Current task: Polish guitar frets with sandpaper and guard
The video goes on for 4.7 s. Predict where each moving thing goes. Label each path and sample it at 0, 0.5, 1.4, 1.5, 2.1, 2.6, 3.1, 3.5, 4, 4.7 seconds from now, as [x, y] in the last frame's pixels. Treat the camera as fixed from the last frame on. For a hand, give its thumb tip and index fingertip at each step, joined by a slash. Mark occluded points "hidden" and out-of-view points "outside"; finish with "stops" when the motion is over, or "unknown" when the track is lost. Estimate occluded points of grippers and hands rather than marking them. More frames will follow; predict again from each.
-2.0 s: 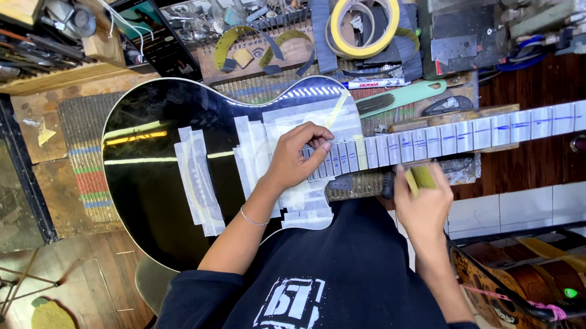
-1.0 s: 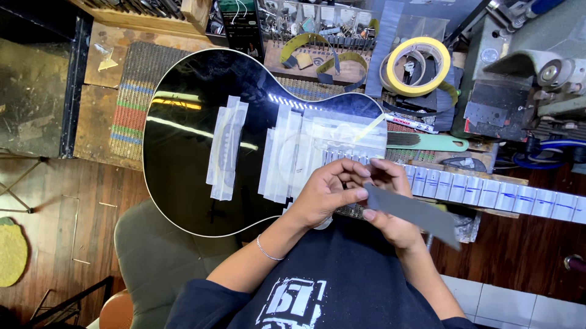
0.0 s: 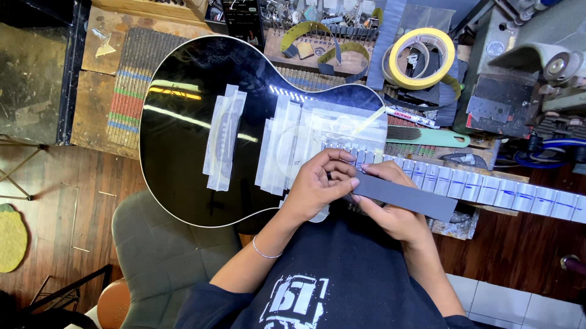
folded gray and yellow sandpaper strip: [404, 196] [376, 198] [367, 202] [373, 183] [373, 164] [383, 173] [384, 179] [384, 181] [398, 189] [431, 219]
left hand: [354, 183]/[351, 159] [334, 175]/[331, 160] [333, 176]/[333, 164] [328, 166]/[329, 156] [330, 183]/[342, 181] [335, 176]/[335, 153] [333, 173]/[334, 159] [330, 172]/[333, 162] [342, 181]/[347, 170] [378, 214]/[376, 193]
right hand: [354, 196]/[363, 169] [331, 182]/[339, 162] [330, 178]/[335, 158] [328, 171]/[343, 144] [350, 176]/[348, 172] [348, 164]/[348, 165] [345, 166]/[346, 167] [343, 169]/[345, 169] [354, 178]/[356, 176] [383, 204]/[384, 198]

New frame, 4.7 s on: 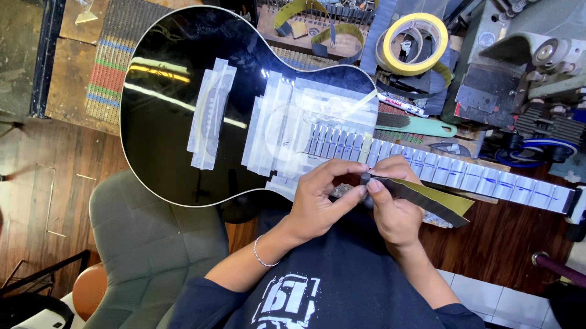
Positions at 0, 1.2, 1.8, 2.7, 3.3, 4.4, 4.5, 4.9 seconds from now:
folded gray and yellow sandpaper strip: [418, 195] [440, 199] [412, 181] [418, 211] [434, 199] [407, 167] [414, 160] [408, 154]
left hand: [366, 189]/[365, 168] [388, 189]/[383, 170] [357, 175]/[355, 147] [350, 134]/[356, 131] [349, 119]/[352, 116] [349, 115]/[354, 112] [350, 116]/[353, 114] [350, 117]/[353, 117]
right hand: [371, 180]/[372, 175] [391, 183]/[392, 178] [364, 170]/[367, 165] [399, 182]/[402, 185] [421, 170]/[423, 173] [414, 146]/[423, 151] [416, 145]/[423, 150] [426, 149]/[423, 151]

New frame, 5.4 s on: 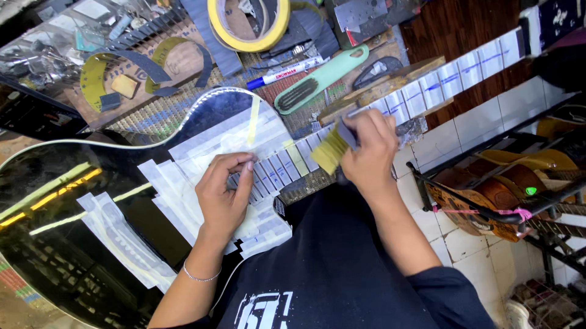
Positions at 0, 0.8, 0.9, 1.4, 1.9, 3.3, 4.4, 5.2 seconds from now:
folded gray and yellow sandpaper strip: [335, 146] [367, 181] [353, 168] [336, 146] [339, 120] [334, 143] [354, 178] [381, 173]
left hand: [249, 161]/[250, 156] [250, 158]/[249, 153] [250, 158]/[249, 153] [250, 155]/[249, 150] [249, 156]/[247, 151] [265, 167]/[263, 162] [256, 165]/[256, 156] [250, 160]/[250, 146]
right hand: [343, 124]/[345, 128] [356, 146]/[358, 152] [350, 133]/[353, 140] [346, 117]/[350, 127] [343, 113]/[347, 121] [359, 130]/[359, 137] [359, 143]/[357, 152] [353, 146]/[354, 148]

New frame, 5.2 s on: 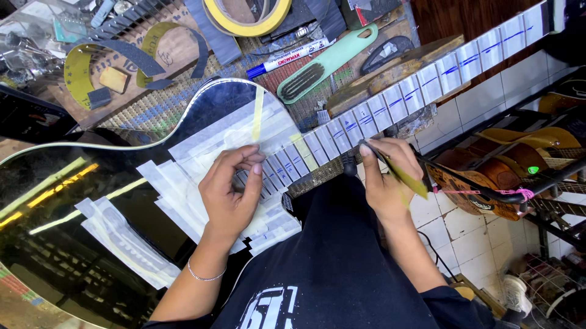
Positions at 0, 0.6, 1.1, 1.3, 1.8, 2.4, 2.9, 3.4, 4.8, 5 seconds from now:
folded gray and yellow sandpaper strip: [397, 170] [391, 161] [397, 149] [387, 134] [393, 161] [377, 120] [382, 124] [390, 155] [396, 160] [379, 114]
right hand: [366, 142]/[367, 143] [362, 132]/[363, 140] [362, 130]/[364, 140] [357, 120]/[361, 130] [361, 131]/[361, 139] [353, 113]/[358, 120] [356, 113]/[361, 123] [361, 132]/[366, 145] [366, 139]/[369, 152] [355, 116]/[362, 127]

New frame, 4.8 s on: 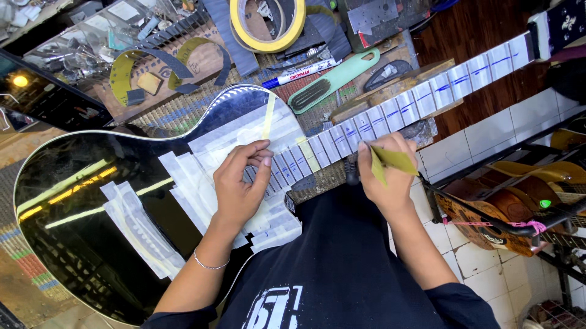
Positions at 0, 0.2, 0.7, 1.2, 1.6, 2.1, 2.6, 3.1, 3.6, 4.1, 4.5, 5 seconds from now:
folded gray and yellow sandpaper strip: [389, 160] [374, 118] [365, 176] [356, 175] [348, 163] [346, 166] [334, 144] [332, 138] [347, 162] [353, 174] [364, 179] [357, 175]
right hand: [362, 140]/[364, 152] [353, 119]/[358, 129] [370, 143]/[371, 147] [370, 140]/[365, 148] [370, 134]/[364, 139] [370, 142]/[365, 143] [365, 132]/[358, 128] [366, 129]/[359, 126] [369, 142]/[364, 142] [372, 149]/[366, 148] [373, 155]/[368, 156] [361, 141]/[364, 143]

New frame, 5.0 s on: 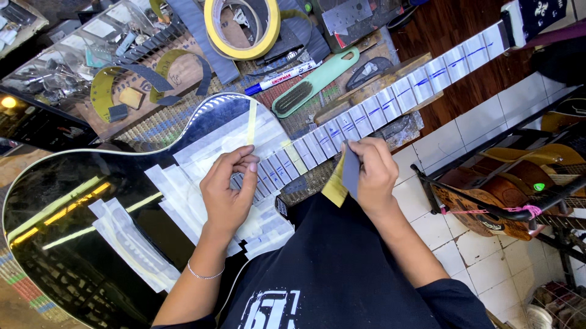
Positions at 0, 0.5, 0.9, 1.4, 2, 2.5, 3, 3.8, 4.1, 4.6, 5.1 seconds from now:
folded gray and yellow sandpaper strip: [343, 175] [338, 155] [343, 171] [338, 134] [344, 164] [375, 184] [387, 188] [367, 261] [385, 275] [401, 280] [408, 292]
left hand: [252, 162]/[251, 148] [252, 162]/[253, 147] [253, 162]/[252, 145] [251, 164]/[250, 146] [252, 164]/[250, 147] [254, 166]/[253, 147] [282, 200]/[270, 184] [317, 277]/[305, 262] [330, 286]/[315, 274] [342, 281]/[330, 268] [349, 282]/[331, 267]
right hand: [345, 141]/[348, 142] [341, 134]/[345, 136] [347, 139]/[348, 146] [337, 126]/[343, 128] [343, 140]/[347, 143] [355, 172]/[361, 180] [339, 190]/[341, 191] [331, 291]/[310, 278] [337, 291]/[322, 281] [348, 285]/[337, 277] [355, 291]/[347, 286]

